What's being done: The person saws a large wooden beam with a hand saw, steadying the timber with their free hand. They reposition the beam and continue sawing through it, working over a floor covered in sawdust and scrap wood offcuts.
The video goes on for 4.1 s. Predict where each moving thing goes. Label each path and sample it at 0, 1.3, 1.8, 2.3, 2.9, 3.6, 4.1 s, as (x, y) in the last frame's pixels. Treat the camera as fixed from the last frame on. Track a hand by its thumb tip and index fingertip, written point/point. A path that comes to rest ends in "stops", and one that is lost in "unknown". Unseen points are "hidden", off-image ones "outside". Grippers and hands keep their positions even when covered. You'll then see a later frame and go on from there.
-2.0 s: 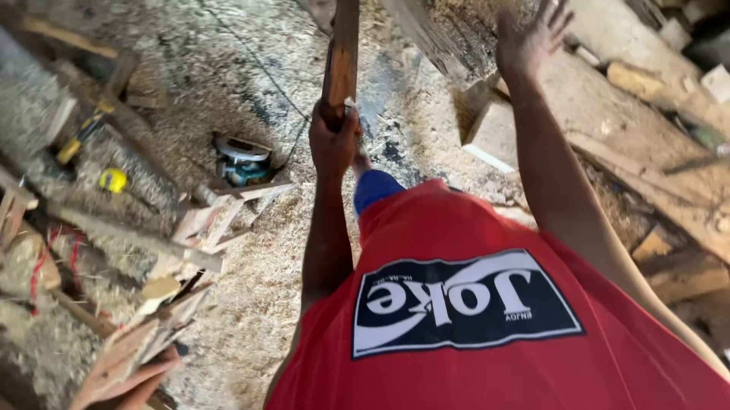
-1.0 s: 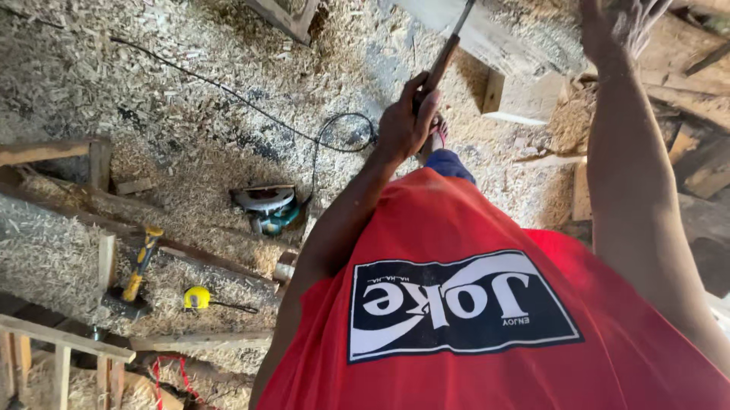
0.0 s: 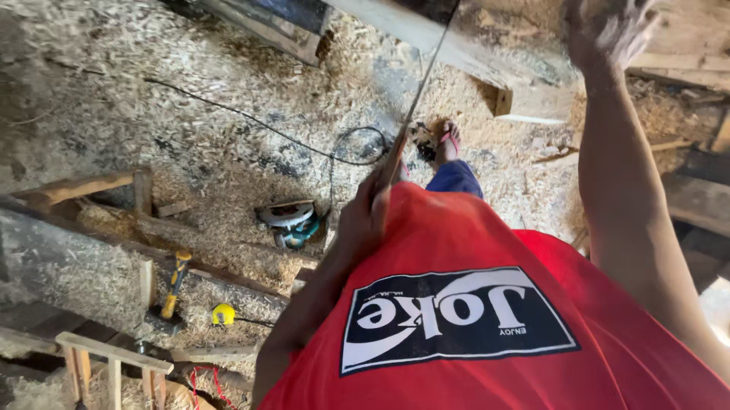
hand saw with wooden handle: (419, 96) (429, 78) (428, 82) (434, 78) (429, 86) (432, 93) (417, 102)
left hand: (390, 178)/(381, 150) (412, 154)/(399, 126) (401, 187)/(387, 156) (419, 156)/(410, 131) (419, 173)/(407, 139) (413, 190)/(397, 151) (404, 197)/(387, 158)
right hand: (572, 13)/outside (578, 2)/outside (585, 4)/outside outside outside outside outside

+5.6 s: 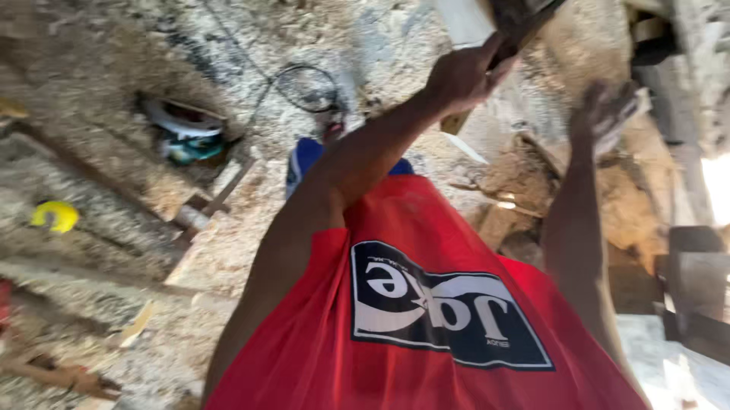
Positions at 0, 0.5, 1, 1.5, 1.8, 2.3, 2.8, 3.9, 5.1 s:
hand saw with wooden handle: (534, 25) (542, 18) (518, 29) (456, 74) (517, 29) (526, 19) (546, 6) (517, 33) (549, 16)
left hand: (509, 72)/(502, 38) (504, 72)/(501, 37) (463, 105)/(460, 71) (403, 143)/(404, 111) (457, 105)/(453, 75) (487, 78)/(478, 58) (493, 75)/(486, 52) (430, 107)/(429, 80) (482, 72)/(481, 49)
right hand: (603, 77)/(637, 79) (601, 79)/(633, 79) (592, 87)/(625, 87) (588, 82)/(616, 86) (589, 83)/(624, 82) (586, 83)/(620, 85) (588, 83)/(621, 85) (567, 84)/(601, 85) (563, 83)/(600, 83)

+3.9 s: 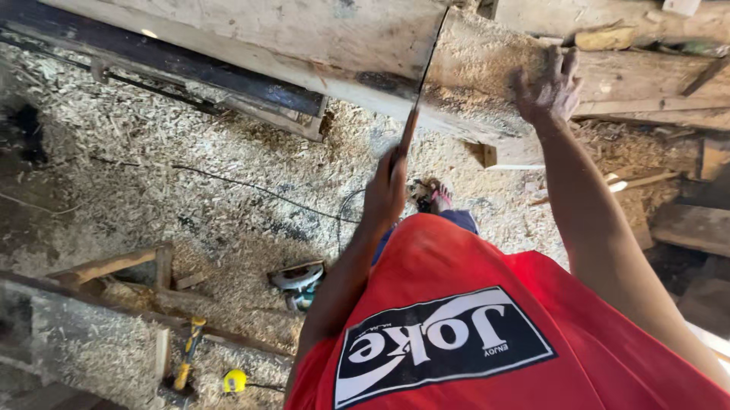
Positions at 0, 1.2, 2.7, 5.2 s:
hand saw with wooden handle: (421, 89) (427, 67) (403, 138) (395, 144)
left hand: (397, 172)/(390, 155) (410, 130)/(405, 116) (388, 196)/(383, 183) (379, 232)/(372, 209)

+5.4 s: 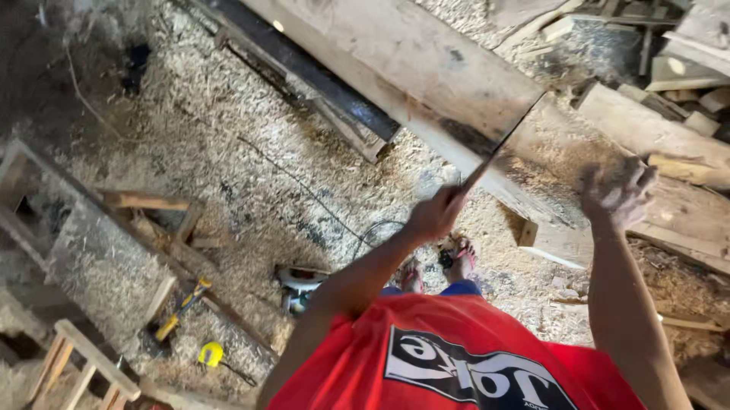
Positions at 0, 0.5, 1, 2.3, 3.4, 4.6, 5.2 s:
hand saw with wooden handle: (500, 147) (455, 203) (495, 160) (480, 176) (541, 108) (497, 167) (482, 180)
left hand: (472, 200)/(467, 183) (405, 276)/(404, 249) (455, 216)/(452, 201) (437, 233)/(435, 217) (516, 140)/(507, 134) (461, 219)/(454, 207) (440, 232)/(440, 219)
right hand: (595, 167)/(635, 161) (593, 171)/(634, 162) (596, 174)/(630, 166) (589, 175)/(626, 164) (582, 180)/(620, 171) stops

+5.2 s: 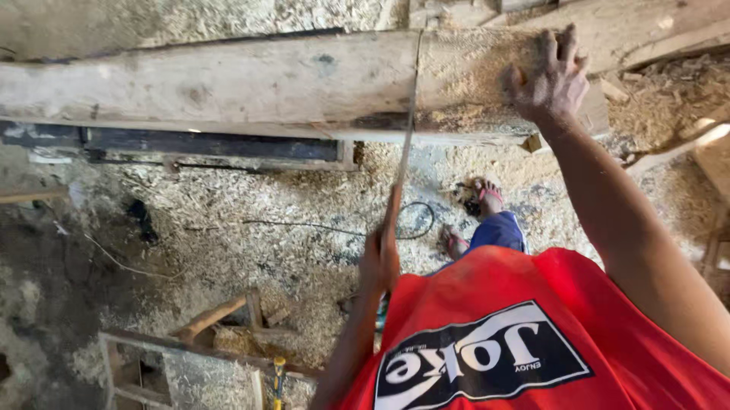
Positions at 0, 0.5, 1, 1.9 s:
hand saw with wooden handle: (406, 150) (403, 173) (407, 94) (402, 189)
left hand: (397, 222)/(396, 206) (394, 269)/(389, 251) (405, 145)/(399, 133) (388, 280)/(391, 269)

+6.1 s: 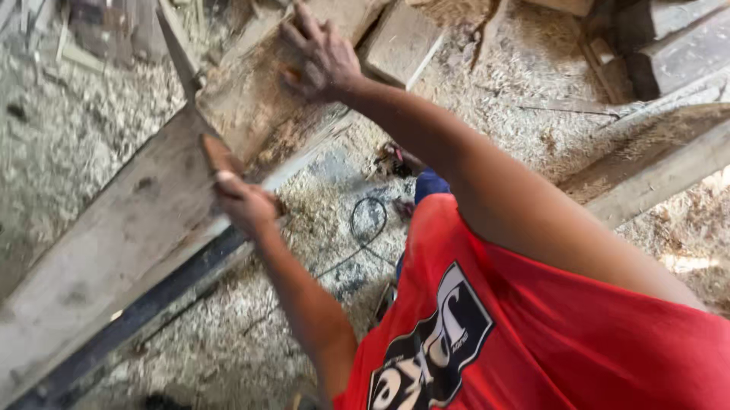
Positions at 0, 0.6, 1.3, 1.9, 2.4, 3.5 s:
hand saw with wooden handle: (196, 112) (201, 124) (191, 109) (202, 110) (277, 213) (254, 179)
left hand: (227, 178)/(247, 185) (229, 204)/(219, 204) (225, 184)/(237, 189) (237, 188)/(244, 192) (322, 295)/(320, 278) (299, 237)/(290, 229)
right hand: (280, 76)/(279, 15) (267, 77)/(270, 12) (273, 83)/(276, 15) (278, 78)/(281, 18) (290, 77)/(289, 20) (289, 51)/outside

